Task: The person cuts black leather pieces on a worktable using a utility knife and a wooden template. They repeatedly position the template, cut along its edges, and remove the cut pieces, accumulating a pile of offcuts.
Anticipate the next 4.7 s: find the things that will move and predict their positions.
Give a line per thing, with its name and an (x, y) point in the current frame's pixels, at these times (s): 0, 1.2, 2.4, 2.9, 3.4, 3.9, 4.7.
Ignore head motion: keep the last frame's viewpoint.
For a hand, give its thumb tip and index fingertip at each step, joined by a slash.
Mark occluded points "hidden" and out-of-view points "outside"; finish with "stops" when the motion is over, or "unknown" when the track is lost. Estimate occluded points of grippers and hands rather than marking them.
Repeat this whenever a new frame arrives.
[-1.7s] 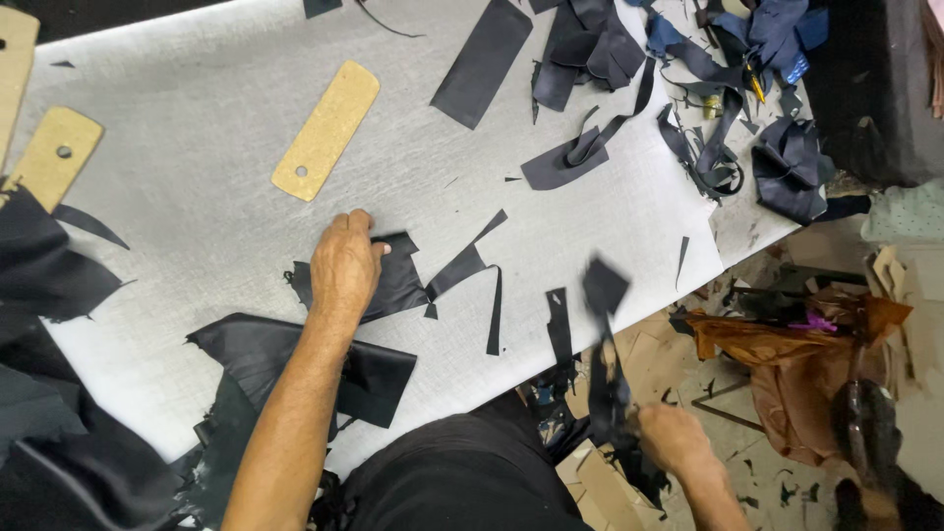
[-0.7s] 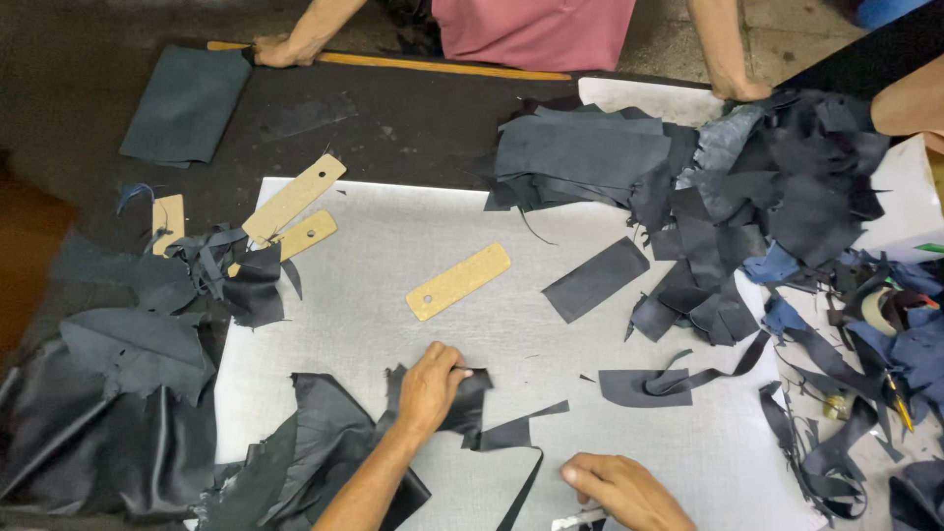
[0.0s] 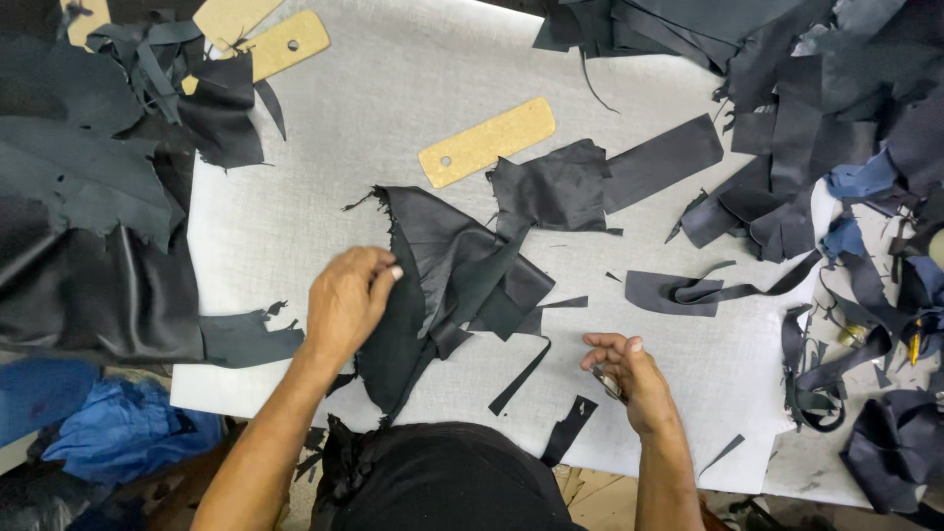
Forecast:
wooden template with a hole: (487, 142) (487, 142) (487, 142) (487, 142) (487, 142) (487, 142) (509, 147)
metal utility knife: (606, 381) (537, 200) (648, 331) (617, 331) (623, 347) (635, 372) (666, 353)
large ragged black leather piece: (457, 273) (416, 267) (402, 246) (361, 265) (366, 284) (366, 298) (356, 289)
left hand: (399, 271)/(393, 259) (409, 295)/(394, 274) (391, 321)/(392, 282) (294, 332)/(287, 336) (498, 372)/(505, 300) (549, 400)/(590, 340) (473, 182)/(475, 146)
right hand: (635, 338)/(587, 342) (533, 216)/(549, 222) (627, 325)/(636, 326) (604, 327)/(622, 334) (607, 340)/(618, 352) (614, 360)/(633, 346) (666, 344)/(672, 348)

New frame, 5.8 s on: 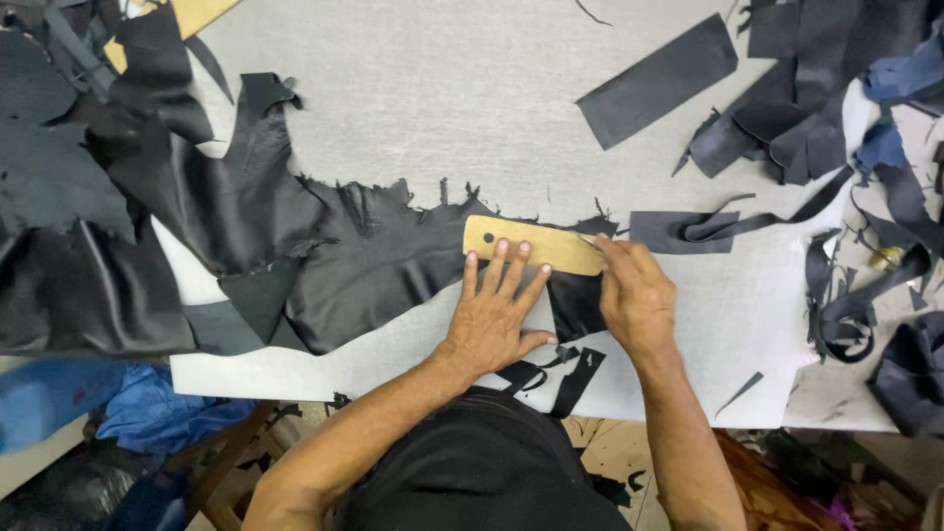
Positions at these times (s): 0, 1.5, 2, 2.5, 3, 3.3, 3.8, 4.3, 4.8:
wooden template with a hole: (534, 245) (533, 247) (527, 264) (531, 257) (535, 251) (527, 238) (475, 137) (502, 49) (502, 49)
metal utility knife: (594, 245) (606, 279) (502, 303) (450, 290) (471, 263) (603, 270) (560, 281) (819, 122) (657, 288)
rectangular black leather piece: hidden hidden hidden hidden hidden hidden (512, 277) (777, 118) hidden
tapered black leather scrap with thin tail: (519, 373) (519, 373) (519, 373) (519, 373) (519, 373) (519, 373) (519, 373) (519, 373) (476, 358)
triangular black leather offcut: hidden hidden hidden hidden hidden (581, 314) (581, 314) (581, 314) (564, 348)
left hand: (554, 339)/(544, 265) (556, 287)/(591, 250) (542, 253)/(531, 248) (545, 248)/(542, 246) (538, 242)/(547, 244) (521, 226)/(551, 231) (485, 202)/(495, 176) (553, 248)/(533, 215) (536, 356)/(536, 349)
right hand: (615, 266)/(607, 240) (604, 291)/(610, 269) (496, 318)/(507, 296) (451, 293)/(453, 269) (489, 283)/(470, 257) (618, 289)/(595, 261) (571, 284)/(582, 273) (795, 135)/(815, 118) (646, 292)/(650, 279)

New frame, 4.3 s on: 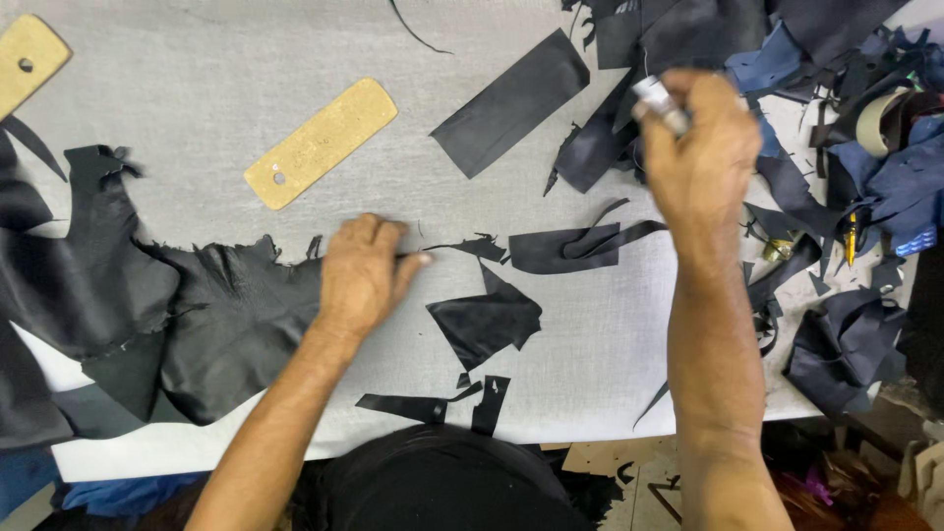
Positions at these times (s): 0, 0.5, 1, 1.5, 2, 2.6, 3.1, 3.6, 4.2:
metal utility knife: (661, 103) (543, 293) (418, 308) (369, 213) (417, 211) (524, 246) (602, 271) (585, 260) (580, 264)
large ragged black leather piece: (207, 317) (207, 317) (207, 317) (208, 233) (287, 281) (230, 121) (364, 248) (364, 295) (356, 302)
tapered black leather scrap with thin tail: (404, 407) (368, 385) hidden hidden hidden hidden hidden hidden hidden
triangular black leather offcut: (487, 320) (460, 365) hidden hidden hidden hidden hidden hidden hidden
left hand: (427, 264)/(402, 233) (437, 374)/(438, 367) (243, 416)/(238, 410) (71, 309)/(67, 287) (180, 369)/(183, 344) (36, 223)/(30, 211) (199, 311)/(155, 290) (200, 414)/(201, 420) (217, 336)/(184, 329)
right hand: (641, 119)/(656, 100) (532, 298)/(538, 283) (414, 323)/(420, 301) (365, 234)/(391, 231) (388, 210)/(394, 183) (542, 134)/(558, 125) (574, 277)/(596, 275) (562, 275)/(580, 274) (557, 274)/(572, 278)

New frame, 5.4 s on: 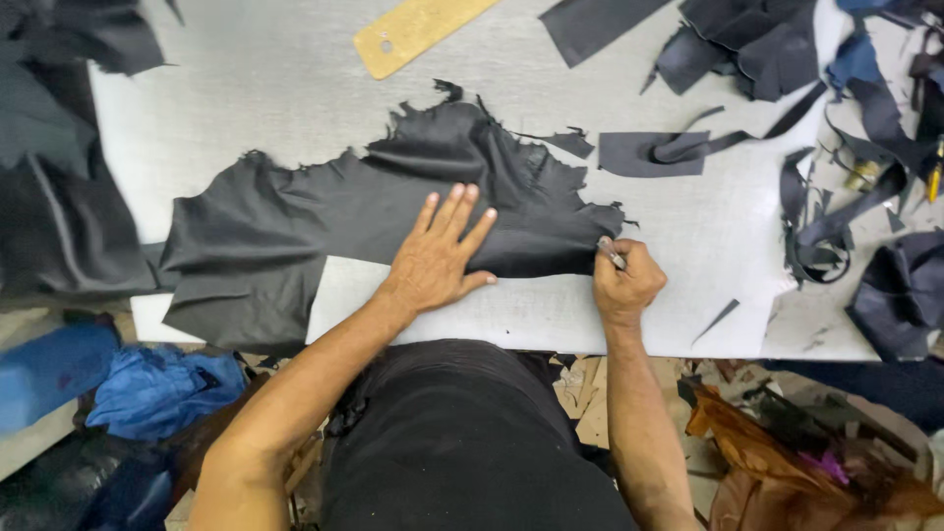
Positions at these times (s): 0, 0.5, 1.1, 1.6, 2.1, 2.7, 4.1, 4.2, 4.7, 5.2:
wooden template with a hole: (423, 25) (423, 25) (435, 34) (489, 139) (509, 258) (506, 262) (509, 258) (506, 257) (524, 257) (518, 257)
metal utility knife: (612, 254) (638, 271) (630, 266) (658, 275) (672, 252) (548, 253) (587, 284) (579, 319) (452, 281) (459, 281)
large ragged black leather piece: (398, 214) (398, 214) (363, 198) stops
left hand: (497, 281)/(492, 211) (528, 312)/(559, 246) (460, 92)/(453, 34) (477, 152)/(473, 151) (512, 322)/(517, 272) (532, 352)/(511, 284) (540, 302)/(559, 254) (524, 287)/(549, 251) (529, 242)/(547, 248) (527, 246)/(540, 247)
right hand: (607, 241)/(614, 251) (624, 247)/(631, 259) (618, 247)/(627, 258) (642, 247)/(644, 259) (648, 250)/(649, 251) (575, 267)/(560, 252) (586, 303)/(592, 285) (577, 322)/(584, 304) (445, 282)/(453, 267) (470, 301)/(458, 278)

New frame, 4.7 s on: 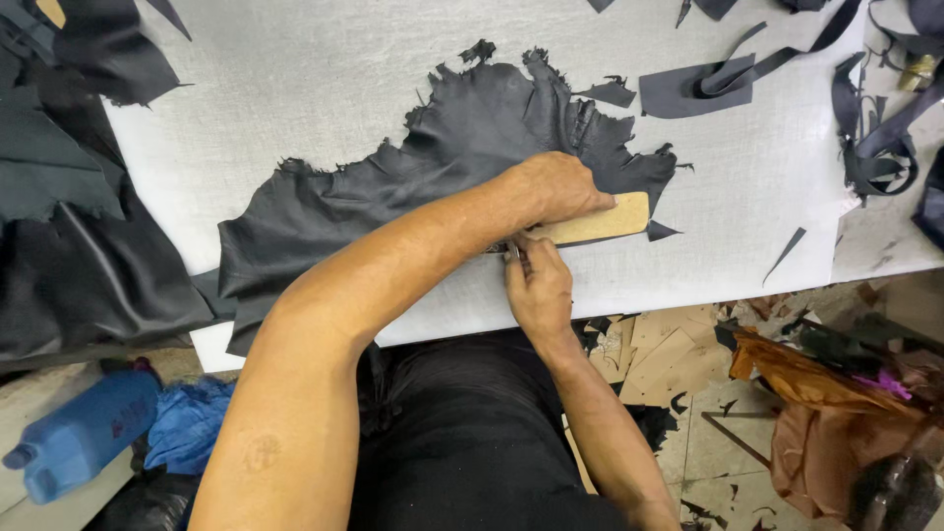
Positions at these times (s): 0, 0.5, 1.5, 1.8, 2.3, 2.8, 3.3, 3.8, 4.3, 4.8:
wooden template with a hole: (578, 220) (572, 221) (544, 5) (531, 19) (544, 46) (461, 71) (595, 204) (474, 202) (458, 200) (460, 200)
metal utility knife: (521, 255) (529, 255) (619, 240) (737, 132) (769, 61) (655, 242) (691, 219) (543, 164) (601, 230) (464, 179)
rectangular black leather piece: hidden hidden (565, 226) (675, 153) outside hidden hidden hidden hidden hidden
left hand: (587, 204)/(603, 208) (586, 208)/(595, 207) (591, 114)/(597, 32) (635, 191)/(637, 161) (534, 100)/(523, 40) (424, 156)/(419, 93) (464, 272)/(437, 203) (442, 256)/(415, 198) (476, 277)/(458, 211) (486, 283)/(459, 211)
right hand: (513, 257)/(519, 242) (543, 273)/(528, 251) (629, 241)/(639, 231) (719, 124)/(730, 114) (754, 46)/(766, 30) (622, 245)/(613, 226) (648, 226)/(650, 219) (529, 185)/(536, 176) (585, 237)/(605, 209) (492, 192)/(472, 176)

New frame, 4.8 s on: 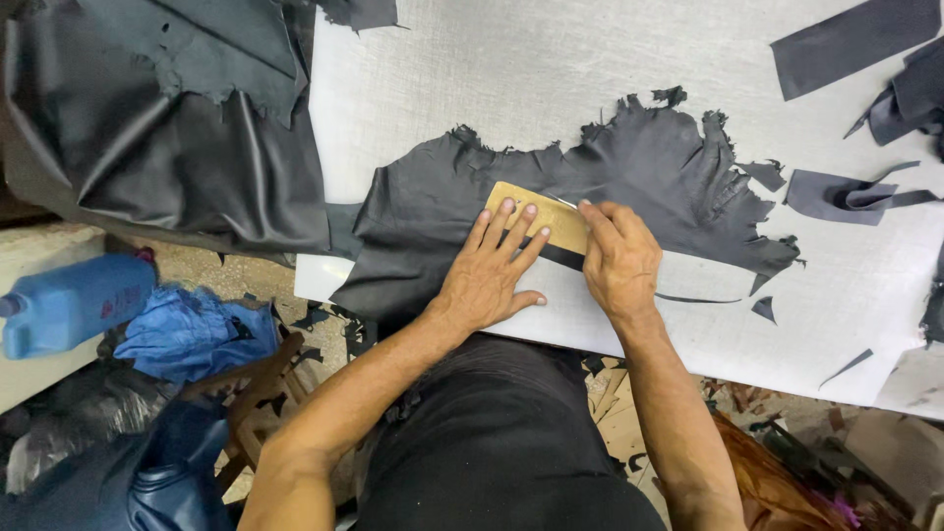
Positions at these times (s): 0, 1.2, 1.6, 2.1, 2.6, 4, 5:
wooden template with a hole: (549, 220) (548, 226) (551, 218) (561, 232) (557, 233) (546, 224) (446, 27)
metal utility knife: (575, 207) (630, 267) (612, 276) (511, 236) (476, 273) (624, 272) (637, 272)
left hand: (547, 305)/(547, 230) (551, 298)/(559, 232) (562, 273)/(596, 227) (566, 218)/(555, 208) (565, 224)/(559, 212) (533, 210)/(569, 218) (594, 237)/(596, 222)
right hand: (597, 227)/(586, 207) (637, 284)/(643, 262) (604, 290)/(615, 273) (503, 246)/(513, 231) (473, 282)/(481, 269) (640, 283)/(629, 266) (633, 269)/(647, 227)

